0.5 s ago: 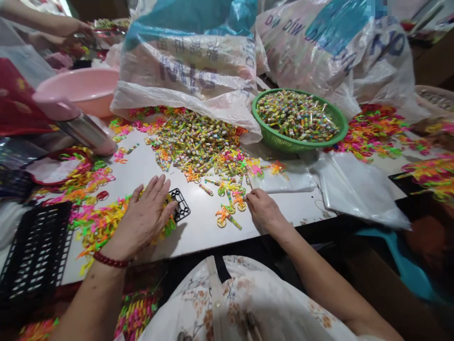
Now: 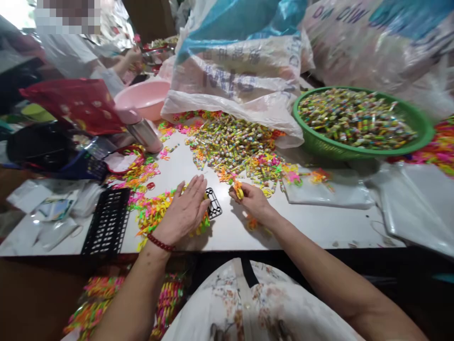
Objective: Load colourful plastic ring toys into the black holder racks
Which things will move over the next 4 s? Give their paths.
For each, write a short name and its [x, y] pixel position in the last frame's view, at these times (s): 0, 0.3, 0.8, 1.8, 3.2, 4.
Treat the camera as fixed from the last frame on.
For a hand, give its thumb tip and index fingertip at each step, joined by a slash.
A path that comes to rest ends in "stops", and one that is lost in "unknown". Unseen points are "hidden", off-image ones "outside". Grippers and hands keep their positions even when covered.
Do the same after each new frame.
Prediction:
yellow and orange ring toy: [238, 190] [219, 198] [212, 213] hidden hidden hidden
yellow and green ring toy: [266, 190] [266, 190] [266, 190] [266, 190] [266, 190] [242, 194]
left hand: [206, 202]/[207, 183] [204, 200]/[204, 179] [207, 203]/[211, 183] [205, 197]/[207, 181] [210, 201]/[211, 180] [213, 208]/[219, 202]
right hand: [231, 194]/[232, 196] [211, 202]/[213, 202] [214, 214]/[208, 214] [259, 221]/[257, 222] [228, 198]/[228, 194] [238, 205]/[238, 204]

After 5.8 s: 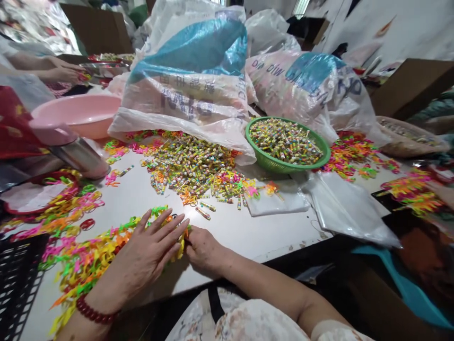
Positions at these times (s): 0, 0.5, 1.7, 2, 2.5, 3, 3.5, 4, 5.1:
yellow ring toy with candy stick: hidden hidden hidden hidden [189, 225] [189, 225] [189, 225] [190, 225] [177, 236]
left hand: [175, 245]/[191, 226] [173, 242]/[183, 221] [166, 221]/[172, 211] [167, 219]/[170, 210] [168, 216]/[168, 210] [167, 217]/[169, 211] [166, 215]/[169, 215] [168, 231]/[178, 218] [162, 244]/[173, 232]
right hand: [186, 245]/[179, 244] [184, 237]/[183, 238] [175, 230]/[175, 233] [160, 236]/[174, 228] [160, 245]/[161, 233] [159, 245]/[159, 229] [155, 248]/[153, 236] [199, 233]/[199, 233] [179, 241]/[174, 244]

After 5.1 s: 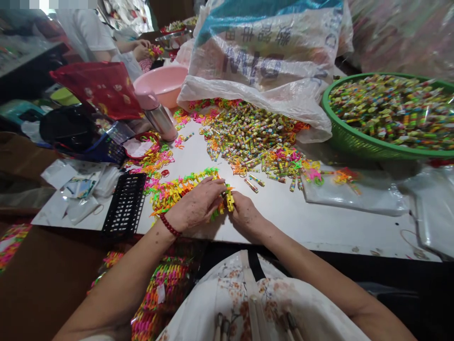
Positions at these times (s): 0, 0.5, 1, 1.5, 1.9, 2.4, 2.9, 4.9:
pink and green ring toy: [313, 174] [313, 174] [318, 175] [287, 180] [237, 180] [224, 189] hidden hidden
orange ring toy: [343, 176] [343, 176] [343, 176] [343, 176] [343, 176] [343, 176] [352, 177] [233, 211]
left hand: [219, 200]/[228, 193] [227, 209]/[233, 194] [229, 216]/[237, 194] [232, 202]/[233, 182] [228, 197]/[229, 175] [230, 199]/[234, 172] [226, 198]/[234, 178] [233, 207]/[241, 193]
right hand: [230, 203]/[226, 204] [229, 206]/[225, 204] [333, 177]/[325, 172] [293, 184]/[287, 181] [229, 186]/[231, 186] [226, 196]/[224, 191] [344, 182]/[339, 179] [230, 204]/[224, 202]

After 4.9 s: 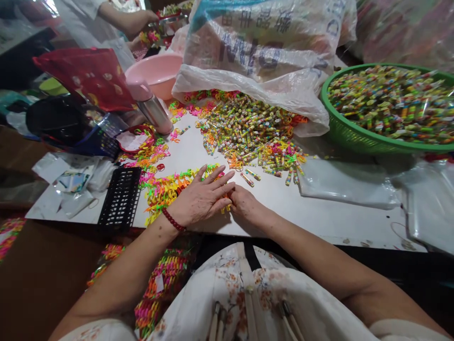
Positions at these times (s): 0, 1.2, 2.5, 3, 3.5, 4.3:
black holder rack filled with ring toys: [190, 194] [213, 203] hidden [197, 185] stops
left hand: [228, 200]/[236, 186] [170, 204]/[176, 196] [157, 137]/[164, 115] [189, 200]/[193, 193] [185, 203]/[188, 196] [187, 201]/[187, 204]
right hand: [226, 197]/[220, 195] [237, 177]/[236, 170] unknown

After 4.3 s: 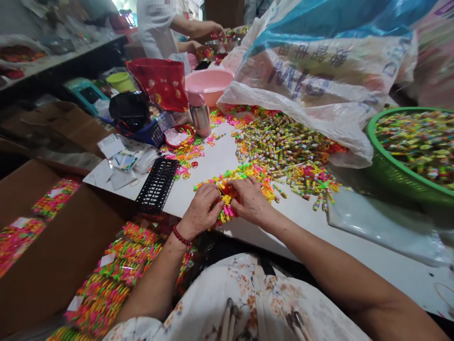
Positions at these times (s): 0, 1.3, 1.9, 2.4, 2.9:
left hand: [222, 201]/[222, 204] [218, 192]/[226, 197] [220, 194]/[230, 199] [226, 197]/[225, 202] [209, 183]/[218, 175]
right hand: [234, 199]/[226, 187] [231, 197]/[228, 196] [232, 195]/[231, 197] [233, 196]/[230, 196] [243, 194]/[239, 180]

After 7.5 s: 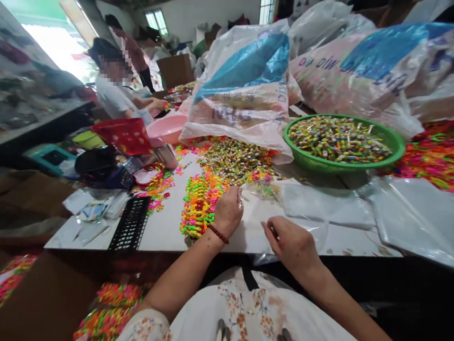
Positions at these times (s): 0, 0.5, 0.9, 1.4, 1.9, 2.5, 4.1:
black holder rack filled with ring toys: [201, 205] [201, 205] [201, 205] [201, 205] [202, 206] [205, 215] [210, 228]
clear plastic bag: [273, 218] [248, 171] [217, 159] [203, 163] [209, 166] [201, 178] [211, 185]
left hand: [240, 192]/[241, 197] [217, 161]/[218, 168] [191, 151]/[188, 153] [180, 166]/[181, 169] [187, 179]/[191, 182] [184, 206]/[182, 199] [192, 212]/[192, 211]
right hand: [266, 224]/[269, 231] [279, 165]/[281, 167] [240, 160]/[245, 159] [220, 171]/[224, 167] [220, 177]/[223, 175] [210, 188]/[216, 194] [229, 205]/[228, 200]

